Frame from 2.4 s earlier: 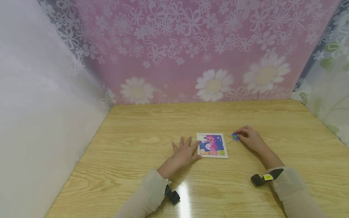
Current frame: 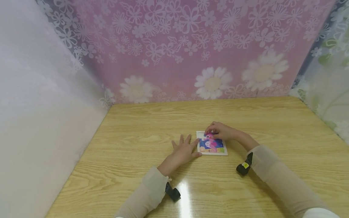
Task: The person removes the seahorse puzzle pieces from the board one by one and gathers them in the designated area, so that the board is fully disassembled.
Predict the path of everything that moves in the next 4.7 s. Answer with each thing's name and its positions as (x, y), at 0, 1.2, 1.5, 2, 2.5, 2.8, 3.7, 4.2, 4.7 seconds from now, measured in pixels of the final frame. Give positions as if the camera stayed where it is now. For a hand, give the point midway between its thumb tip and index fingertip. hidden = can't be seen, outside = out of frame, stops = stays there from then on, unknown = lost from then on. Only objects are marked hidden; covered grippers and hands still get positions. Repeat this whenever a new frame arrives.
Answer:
pink seahorse head puzzle piece: (209, 136) (210, 136) (210, 135) (210, 135) (210, 135) (210, 134) (217, 131) (231, 129) (246, 128)
right hand: (211, 136) (213, 134) (213, 134) (213, 132) (213, 132) (213, 132) (220, 128) (234, 126) (249, 125)

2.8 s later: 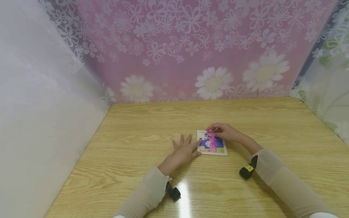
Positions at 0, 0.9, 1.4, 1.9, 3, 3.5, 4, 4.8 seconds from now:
pink seahorse head puzzle piece: (210, 134) (217, 131) (232, 129) (246, 128) (252, 133) (250, 133) stops
right hand: (214, 132) (221, 128) (235, 126) (249, 125) (256, 130) (254, 131) stops

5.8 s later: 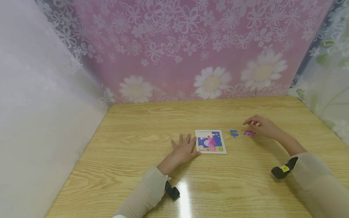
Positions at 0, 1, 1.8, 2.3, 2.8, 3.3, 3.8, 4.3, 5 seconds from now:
dark blue starry puzzle piece: (216, 134) (216, 134) (216, 135) (216, 134) (216, 133) (215, 133) (221, 130) (232, 128) (251, 126)
right hand: (249, 125) (220, 135) (218, 137) (218, 136) (217, 134) (218, 131) (224, 127) (234, 125) (253, 122)

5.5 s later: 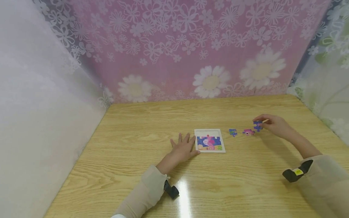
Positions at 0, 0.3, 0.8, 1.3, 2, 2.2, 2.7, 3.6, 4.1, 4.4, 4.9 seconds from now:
dark blue starry puzzle piece: (257, 125) (261, 127) (262, 130) stops
right hand: (259, 122) (263, 122) (263, 127) (263, 128) (265, 128) (264, 128) (264, 129) (264, 128) (252, 122) (236, 124) (213, 129)

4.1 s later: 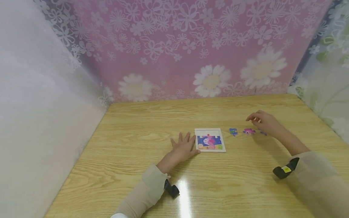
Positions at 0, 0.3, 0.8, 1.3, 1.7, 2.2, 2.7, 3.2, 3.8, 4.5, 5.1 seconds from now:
blue and white puzzle piece: (202, 140) (202, 140) (202, 140) (202, 140) (202, 140) (201, 139) (201, 139) (201, 139) (202, 137) (220, 129) (235, 132)
right hand: (252, 121) (237, 123) (213, 129) (204, 134) (202, 138) (203, 138) (203, 137) (204, 135) (204, 134) (222, 127) (237, 130)

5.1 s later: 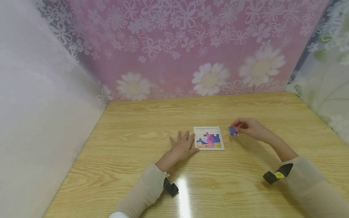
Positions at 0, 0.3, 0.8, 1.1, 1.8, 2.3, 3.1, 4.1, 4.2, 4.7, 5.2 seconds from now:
blue and white puzzle piece: (233, 131) (236, 136) (237, 139) (236, 139) (236, 140) (236, 140) (235, 140) hidden hidden hidden hidden
right hand: (236, 128) (238, 133) (237, 137) (237, 137) (237, 138) (237, 138) (236, 133) (212, 132) (211, 133) stops

